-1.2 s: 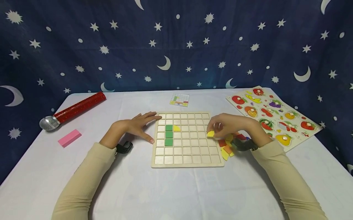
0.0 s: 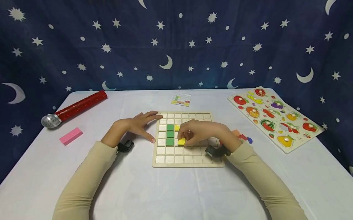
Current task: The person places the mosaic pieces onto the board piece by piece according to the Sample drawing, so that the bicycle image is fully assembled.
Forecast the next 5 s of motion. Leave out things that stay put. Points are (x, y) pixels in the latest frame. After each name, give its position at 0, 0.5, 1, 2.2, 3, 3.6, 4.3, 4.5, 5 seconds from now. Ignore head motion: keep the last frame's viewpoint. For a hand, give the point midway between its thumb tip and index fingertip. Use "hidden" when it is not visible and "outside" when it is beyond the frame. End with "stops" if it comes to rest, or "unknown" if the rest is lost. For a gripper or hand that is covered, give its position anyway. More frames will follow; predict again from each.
yellow quarter-circle mosaic piece: (181, 142) (170, 147) (161, 150) stops
yellow quarter-circle mosaic piece: hidden hidden hidden hidden hidden hidden (231, 138) (230, 138) (225, 134)
right hand: (184, 145) (171, 149) (162, 153) (167, 152) (189, 151) (213, 138) (231, 140) (232, 140) (225, 138)

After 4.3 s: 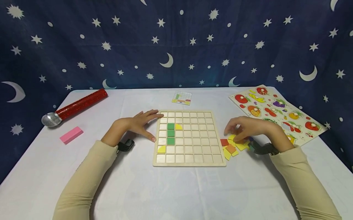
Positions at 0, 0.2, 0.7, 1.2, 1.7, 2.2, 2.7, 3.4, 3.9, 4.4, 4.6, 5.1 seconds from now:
yellow quarter-circle mosaic piece: (232, 137) (231, 137) (226, 134) (224, 134) (223, 134) (224, 132) (219, 133) (204, 136) (190, 141) (181, 146) (177, 148) (173, 149)
right hand: (232, 139) (233, 140) (226, 137) (225, 137) (223, 136) (223, 135) (217, 135) (203, 139) (189, 145) (180, 150) (176, 152) (173, 153)

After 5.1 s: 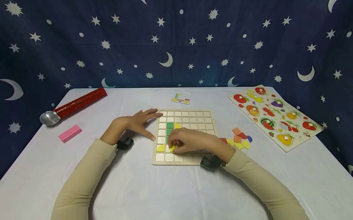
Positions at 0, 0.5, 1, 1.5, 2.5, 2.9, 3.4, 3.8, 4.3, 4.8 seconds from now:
yellow quarter-circle mosaic piece: hidden hidden hidden hidden hidden (225, 146) (226, 142) (226, 139) stops
red square mosaic piece: (223, 141) (223, 141) (223, 141) hidden hidden hidden (221, 136) (220, 132) stops
right hand: (173, 152) (171, 153) (173, 154) (184, 156) (220, 151) (226, 148) (226, 146) (226, 143) stops

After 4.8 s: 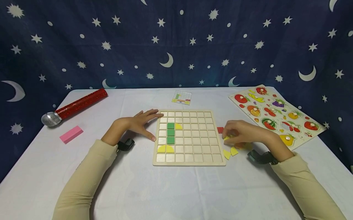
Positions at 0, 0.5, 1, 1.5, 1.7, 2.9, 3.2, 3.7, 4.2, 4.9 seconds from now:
yellow quarter-circle mosaic piece: (227, 138) (227, 139) (226, 137) (224, 139) (223, 140) (197, 143) (190, 146) (178, 151) (168, 155) (162, 158)
right hand: (226, 143) (227, 143) (226, 140) (224, 143) (223, 143) (198, 148) (191, 150) (177, 156) (168, 160) (164, 161)

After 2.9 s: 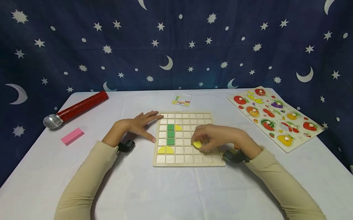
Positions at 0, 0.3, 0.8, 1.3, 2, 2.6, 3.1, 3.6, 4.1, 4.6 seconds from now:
yellow quarter-circle mosaic piece: (197, 144) (190, 147) (178, 152) (168, 156) (162, 159) stops
right hand: (198, 148) (190, 151) (177, 156) (168, 161) (164, 162) (162, 163) (161, 162) (164, 163) (179, 161) (201, 152)

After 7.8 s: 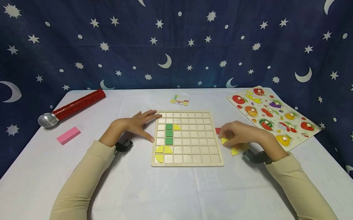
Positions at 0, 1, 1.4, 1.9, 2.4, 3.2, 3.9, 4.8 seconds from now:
yellow quarter-circle mosaic piece: (224, 141) (219, 142) (211, 144) (198, 148) (186, 153) (169, 159) stops
right hand: (223, 144) (218, 145) (209, 148) (197, 152) (185, 158) (173, 161) (169, 161) (188, 154)

